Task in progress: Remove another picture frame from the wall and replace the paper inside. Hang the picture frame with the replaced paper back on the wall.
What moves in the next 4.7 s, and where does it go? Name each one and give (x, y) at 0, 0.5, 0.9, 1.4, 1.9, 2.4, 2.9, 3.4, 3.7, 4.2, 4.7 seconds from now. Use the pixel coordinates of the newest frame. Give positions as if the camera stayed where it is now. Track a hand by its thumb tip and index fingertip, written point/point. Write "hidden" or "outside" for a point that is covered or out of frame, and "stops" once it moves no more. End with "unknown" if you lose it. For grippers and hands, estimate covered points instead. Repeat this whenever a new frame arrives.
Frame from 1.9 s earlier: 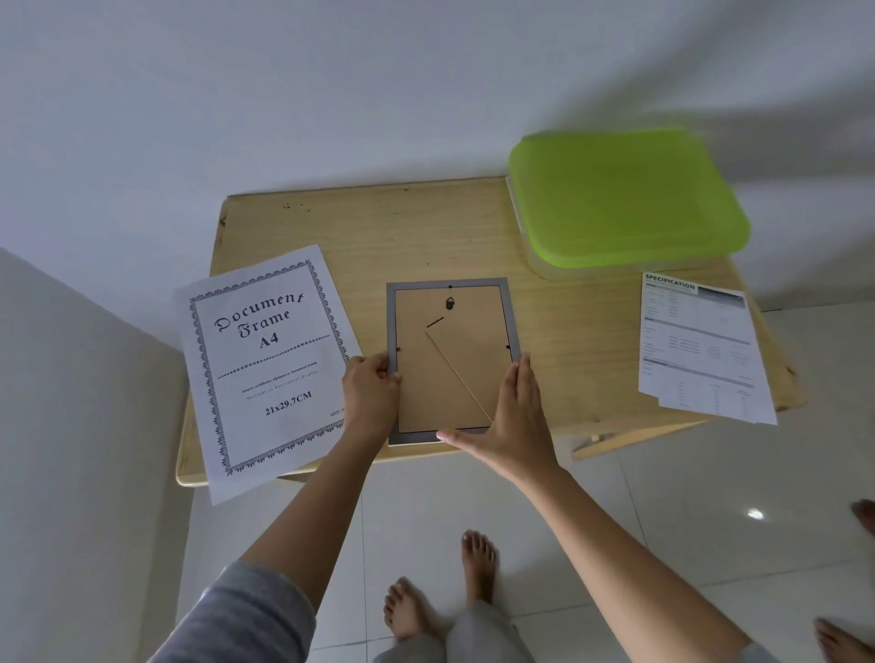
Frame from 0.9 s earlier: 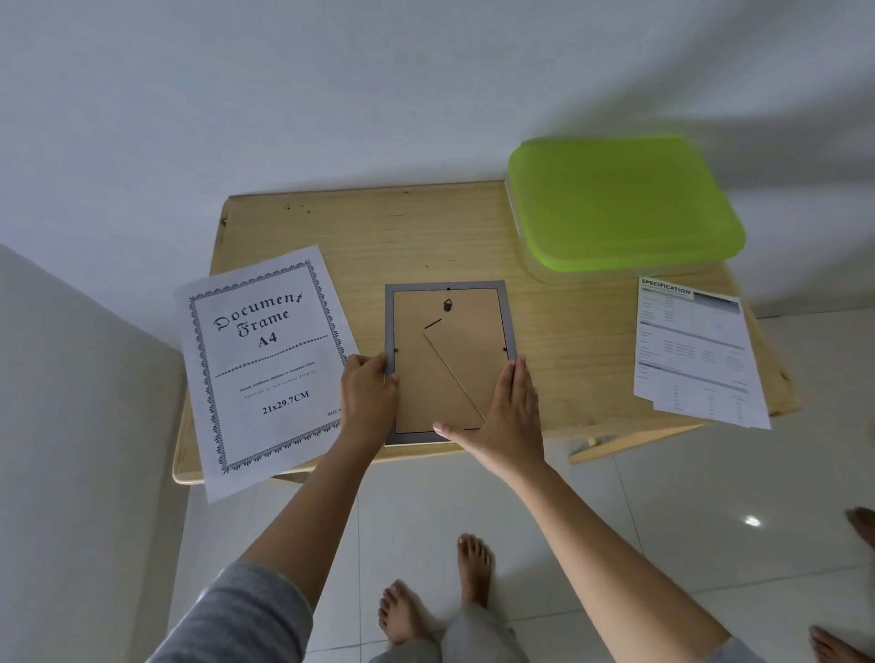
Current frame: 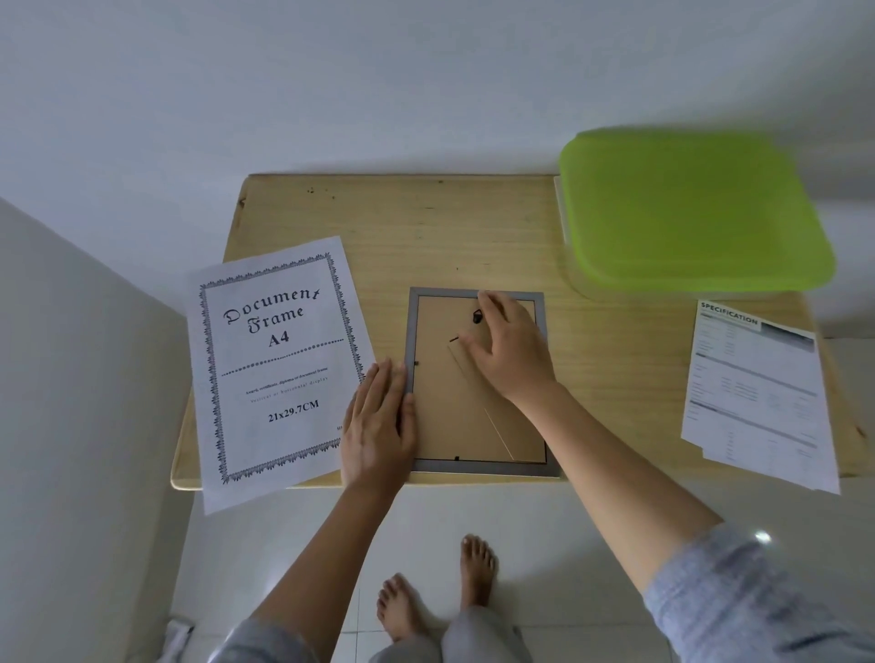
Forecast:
small black picture frame: (479, 381) (479, 381) (479, 381) (479, 381) (474, 381) (480, 390) (511, 334) (496, 183) (427, 254) (468, 240) outside
left hand: (406, 396)/(399, 364) (406, 395)/(398, 364) (407, 396)/(399, 365) (407, 396)/(399, 365) (410, 395)/(398, 370) (398, 408)/(400, 360) (423, 335)/(417, 299) (503, 48)/outside (315, 114)/(283, 58) (308, 64)/(298, 20) unknown
right hand: (461, 328)/(483, 288) (461, 328)/(481, 292) (461, 329)/(480, 294) (461, 330)/(480, 298) (525, 372)/(550, 341) (539, 391)/(549, 369) (602, 333)/(616, 296) (556, 283)/(556, 207) (426, 337)/(419, 258) (594, 208)/(603, 156) unknown

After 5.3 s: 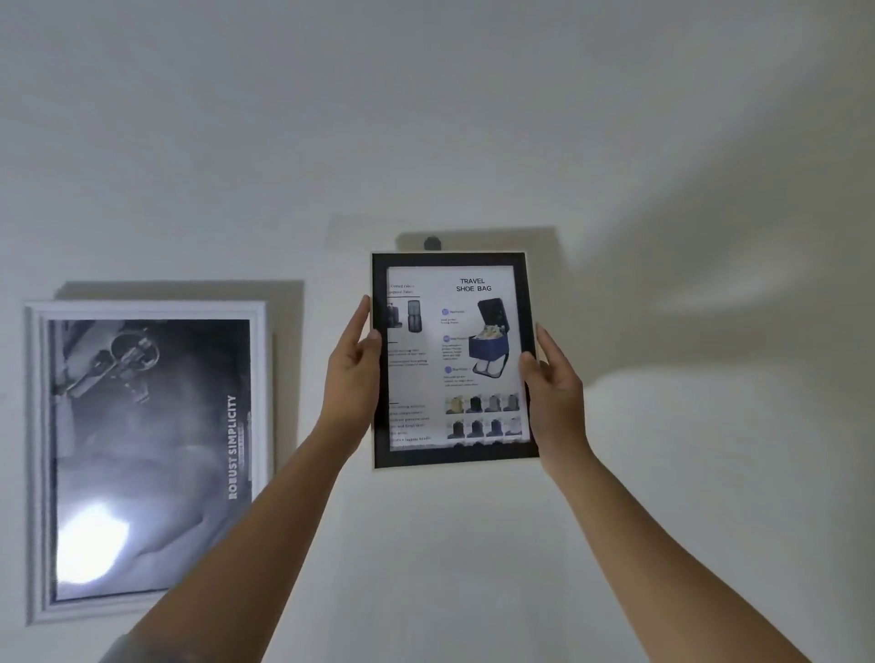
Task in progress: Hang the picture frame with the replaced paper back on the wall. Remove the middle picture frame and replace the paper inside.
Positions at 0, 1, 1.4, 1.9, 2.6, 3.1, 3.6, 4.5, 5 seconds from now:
small black picture frame: (454, 358) (436, 324) (434, 322) (435, 321) (433, 322) (429, 335) stops
white picture frame: (150, 458) (150, 458) (150, 458) (150, 458) (150, 458) (150, 458) (150, 458) (133, 429) outside
double-sided car print: (150, 458) (150, 458) (150, 458) (150, 458) (150, 458) (150, 458) (150, 458) (133, 429) outside
left hand: (377, 330)/(371, 294) (366, 298)/(354, 264) (362, 316)/(354, 283) (357, 324)/(354, 289) (355, 325)/(354, 298) (272, 289)/(266, 269) (60, 517)/(23, 459) outside outside
right hand: (525, 356)/(531, 323) (495, 329)/(510, 299) (492, 349)/(501, 316) (494, 354)/(504, 328) (497, 357)/(500, 336) (441, 312)/(441, 283) (268, 507)/(289, 459) (234, 497)/(258, 466) outside

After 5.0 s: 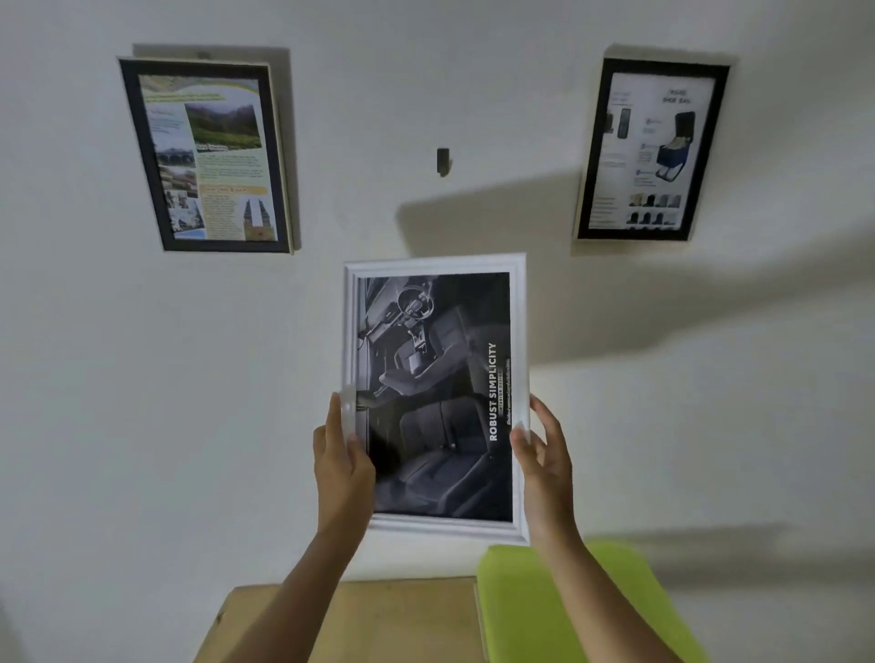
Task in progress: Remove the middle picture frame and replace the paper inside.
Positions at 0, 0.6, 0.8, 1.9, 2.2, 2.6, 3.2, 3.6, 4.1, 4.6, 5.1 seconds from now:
white picture frame: (435, 396) outside outside outside outside outside outside outside stops
left hand: (355, 428)/(338, 384) (383, 614)/(340, 573) (287, 648)/(248, 605) outside outside outside outside outside outside outside outside
right hand: (510, 424)/(522, 392) outside outside outside outside outside outside outside outside stops

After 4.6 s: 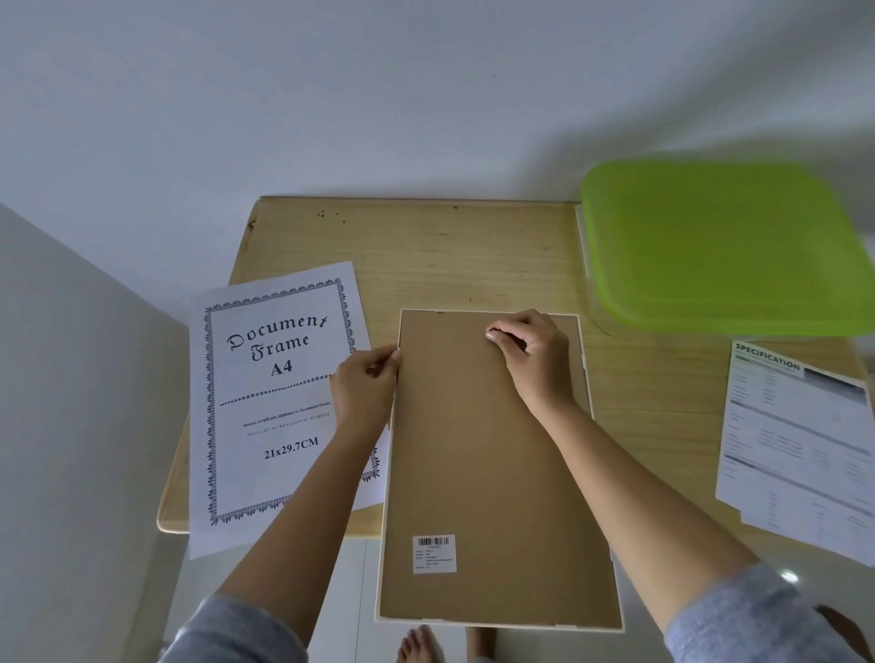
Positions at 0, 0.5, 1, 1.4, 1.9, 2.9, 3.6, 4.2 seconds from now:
left hand: (396, 348)/(397, 341) (397, 364)/(405, 345) (397, 364)/(403, 346) (393, 370)/(401, 346) (391, 366)/(404, 345) (408, 363)/(401, 350) (402, 349)/(397, 342) (409, 317)/(396, 304)
right hand: (496, 333)/(487, 334) (495, 334)/(487, 334) (496, 333)/(488, 332) (491, 330)/(484, 328) (492, 328)/(485, 325) (487, 322)/(480, 319) (578, 354)/(575, 338) (585, 356)/(580, 335)

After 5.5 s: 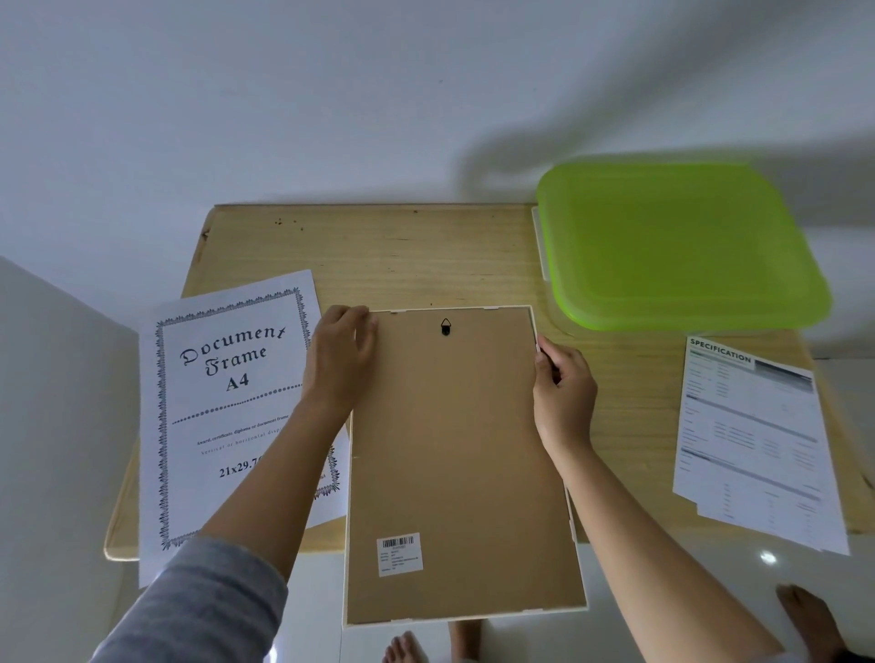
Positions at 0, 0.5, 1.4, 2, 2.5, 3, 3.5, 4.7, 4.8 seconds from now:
white picture frame: (455, 457) (457, 459) (463, 468) (447, 451) (445, 468) (445, 468) (445, 452) (400, 461) (400, 461)
brown backing board: (455, 457) (457, 459) (432, 451) (430, 460) (376, 425) (599, 535) (660, 572) (629, 514) (630, 519)
double-sided car print: hidden hidden (516, 351) (520, 355) (503, 348) (503, 348) (437, 442) (397, 450) (397, 451)
left hand: (371, 316)/(367, 309) (370, 312)/(363, 314) (320, 318)/(315, 314) (340, 351)/(325, 319) (276, 324)/(262, 300) (465, 348)/(437, 285) (369, 469)/(350, 441) (290, 492)/(287, 457) (291, 490)/(287, 458)
right hand: (544, 356)/(539, 336) (544, 357)/(538, 337) (541, 355)/(534, 336) (539, 353)/(536, 335) (482, 379)/(488, 349) (689, 455)/(710, 413) (738, 540)/(750, 504) (668, 504)/(698, 487) (666, 502)/(693, 480)

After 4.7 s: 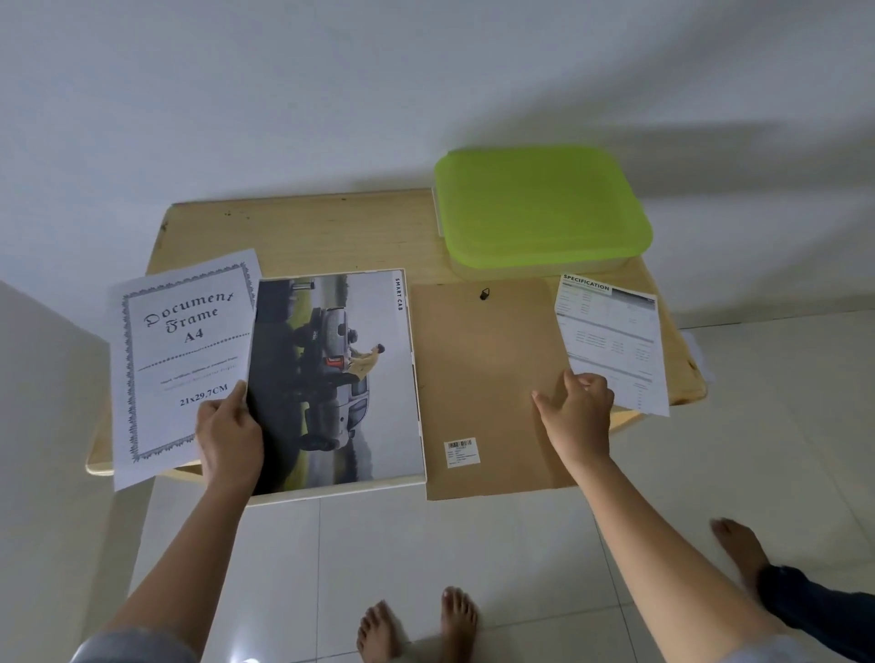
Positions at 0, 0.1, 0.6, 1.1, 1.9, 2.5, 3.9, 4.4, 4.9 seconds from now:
brown backing board: (496, 385) (495, 386) (461, 388) (461, 388) (461, 388) (461, 388) (521, 385) (513, 382) (507, 383)
double-sided car print: (334, 381) (333, 381) (328, 384) (318, 384) (316, 382) (319, 352) (668, 368) stops
left hand: (240, 402)/(238, 381) (240, 400)/(238, 382) (236, 404)/(239, 382) (239, 405)/(241, 382) (238, 404)/(243, 383) (242, 368)/(237, 343) (569, 364)/(555, 339) (549, 383)/(522, 342) (538, 381)/(518, 345)
right hand: (538, 390)/(564, 379) (536, 387)/(557, 372) (346, 416)/(398, 376) (344, 414)/(397, 374) (387, 387)/(397, 383) (419, 360)/(427, 338) (649, 371)/(653, 339) (592, 378)/(588, 344) (588, 376)/(585, 342)

